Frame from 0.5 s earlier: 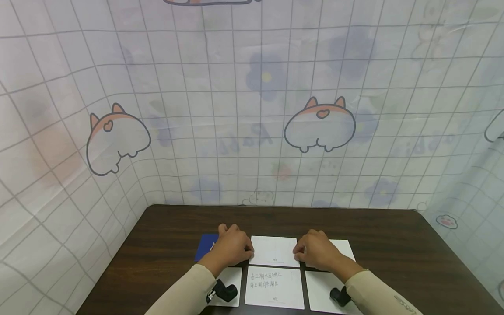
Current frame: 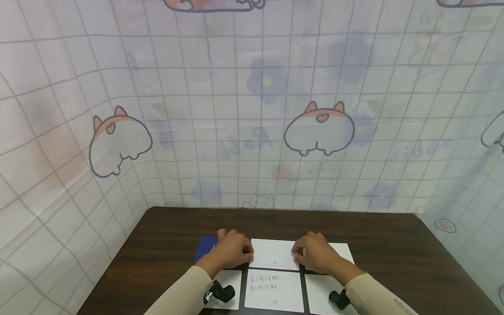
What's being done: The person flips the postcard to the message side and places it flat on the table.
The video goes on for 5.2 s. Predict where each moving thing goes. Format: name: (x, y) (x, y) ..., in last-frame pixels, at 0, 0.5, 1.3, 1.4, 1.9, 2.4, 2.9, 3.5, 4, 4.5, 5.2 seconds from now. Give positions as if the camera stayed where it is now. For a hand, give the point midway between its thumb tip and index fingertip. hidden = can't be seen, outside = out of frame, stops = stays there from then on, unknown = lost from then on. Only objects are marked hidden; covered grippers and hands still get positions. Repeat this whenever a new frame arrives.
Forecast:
left hand: (252, 253) (247, 248) (223, 243) (220, 243) (209, 240) (203, 240) (202, 242) (203, 243) (203, 243) (203, 242) (202, 235)
right hand: (291, 252) (284, 246) (269, 242) (268, 242) (261, 240) (253, 240) (245, 241) (241, 244) (241, 244) (241, 243) (244, 233)

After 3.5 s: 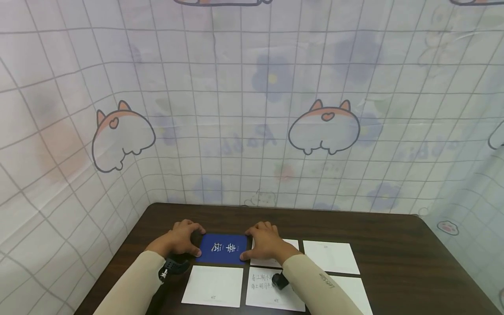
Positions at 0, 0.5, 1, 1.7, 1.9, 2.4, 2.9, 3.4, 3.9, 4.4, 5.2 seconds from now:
blue postcard with white back: (222, 249) (222, 248) (222, 247) (223, 243) (223, 241) (225, 237) (224, 235) (224, 240) (223, 244) (222, 247) (222, 249)
right hand: (243, 242) (243, 242) (242, 241) (245, 231) (247, 231) (249, 236) (248, 236) (247, 235) (243, 242) (242, 247) (242, 248)

